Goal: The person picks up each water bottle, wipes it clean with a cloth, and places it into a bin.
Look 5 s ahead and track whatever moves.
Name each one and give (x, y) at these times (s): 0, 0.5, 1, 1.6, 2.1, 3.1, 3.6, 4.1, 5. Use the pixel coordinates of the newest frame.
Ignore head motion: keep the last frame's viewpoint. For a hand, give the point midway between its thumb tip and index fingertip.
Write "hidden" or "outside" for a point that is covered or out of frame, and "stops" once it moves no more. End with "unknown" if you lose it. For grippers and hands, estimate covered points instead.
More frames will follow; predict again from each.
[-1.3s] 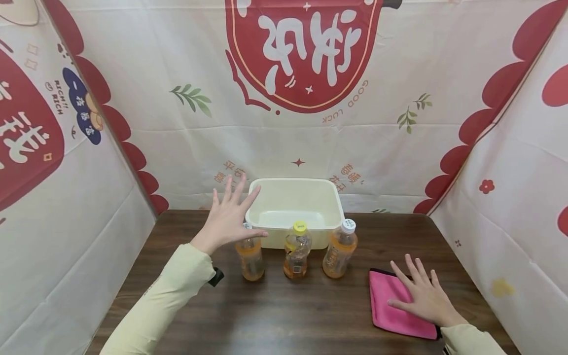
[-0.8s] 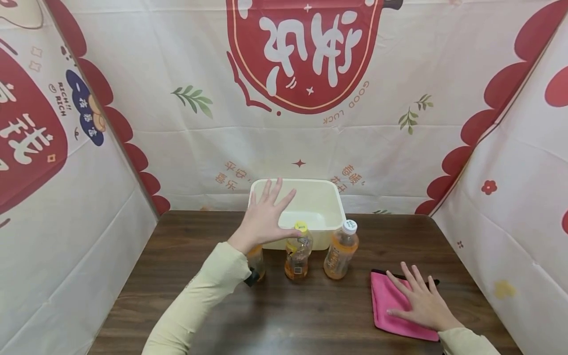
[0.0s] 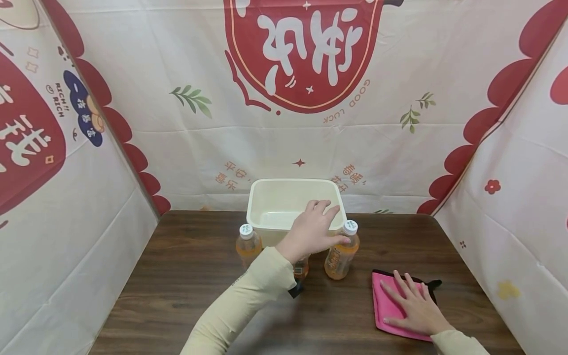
pink cloth with black trim: (405, 306) (405, 306) (405, 306) (404, 305) (404, 305) (405, 299) (405, 297) (397, 282) (369, 243)
left hand: (353, 224) (356, 231) stops
right hand: (390, 300) (389, 302) (389, 302) (388, 304) (387, 301) (393, 291) (394, 287) (399, 273) (374, 240)

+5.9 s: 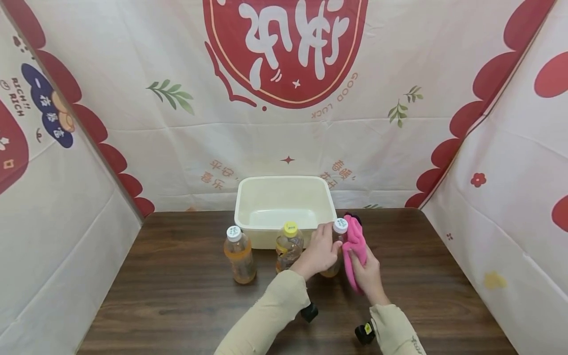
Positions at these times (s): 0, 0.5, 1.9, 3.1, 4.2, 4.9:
pink cloth with black trim: (355, 250) (351, 281) (357, 251) (357, 242) (352, 273) (356, 265)
right hand: (361, 246) (350, 266) (362, 250) (363, 240) (356, 262) (359, 255)

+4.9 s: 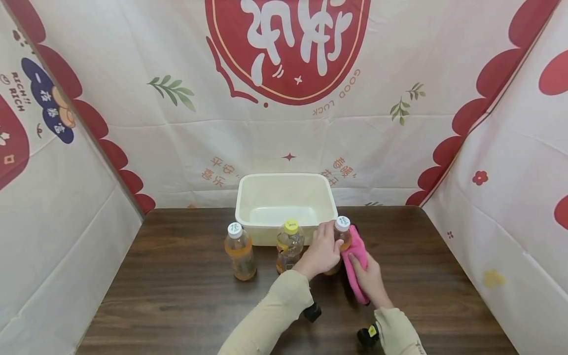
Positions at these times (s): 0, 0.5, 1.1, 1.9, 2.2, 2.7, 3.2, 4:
pink cloth with black trim: (357, 262) (355, 233) (359, 253) (353, 281) (362, 277) (367, 237) (356, 237) (355, 280)
left hand: (348, 230) (348, 230) (349, 230) (360, 233) (355, 233) stops
right hand: (360, 253) (361, 229) (363, 251) (354, 268) (366, 267) (373, 234) (363, 238) (357, 266)

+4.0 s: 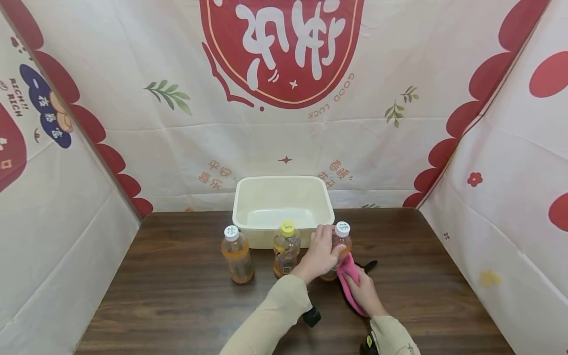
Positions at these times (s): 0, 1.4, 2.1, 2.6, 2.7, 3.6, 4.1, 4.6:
pink cloth with black trim: (352, 282) (352, 276) (359, 258) (357, 246) (356, 247) (354, 273) (358, 245) (358, 251)
right hand: (354, 268) (353, 266) (361, 253) (361, 246) (361, 249) (354, 262) (361, 241) (360, 251)

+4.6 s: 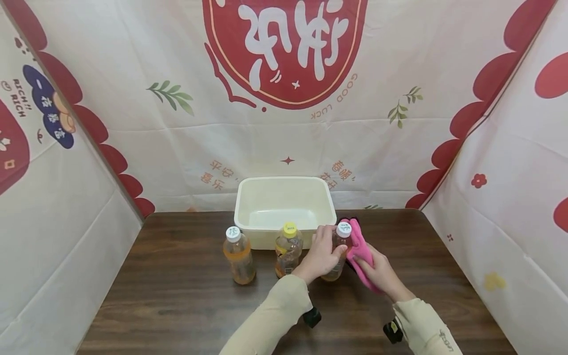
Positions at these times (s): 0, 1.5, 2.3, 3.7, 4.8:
pink cloth with black trim: (360, 252) (371, 252) (357, 244) (359, 260) (356, 281)
right hand: (362, 252) (375, 248) (362, 241) (364, 260) (351, 273)

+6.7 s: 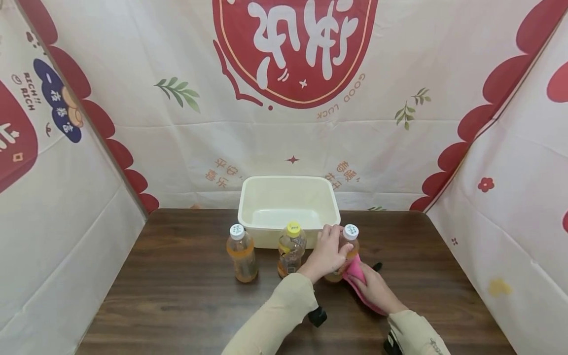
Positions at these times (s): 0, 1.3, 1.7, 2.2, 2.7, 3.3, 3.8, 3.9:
pink cloth with black trim: (359, 280) (357, 282) (358, 284) (375, 261) (367, 248) (366, 258) (361, 283) (361, 283)
right hand: (358, 269) (354, 275) (355, 275) (378, 257) (369, 245) (365, 259) (356, 276) (356, 274)

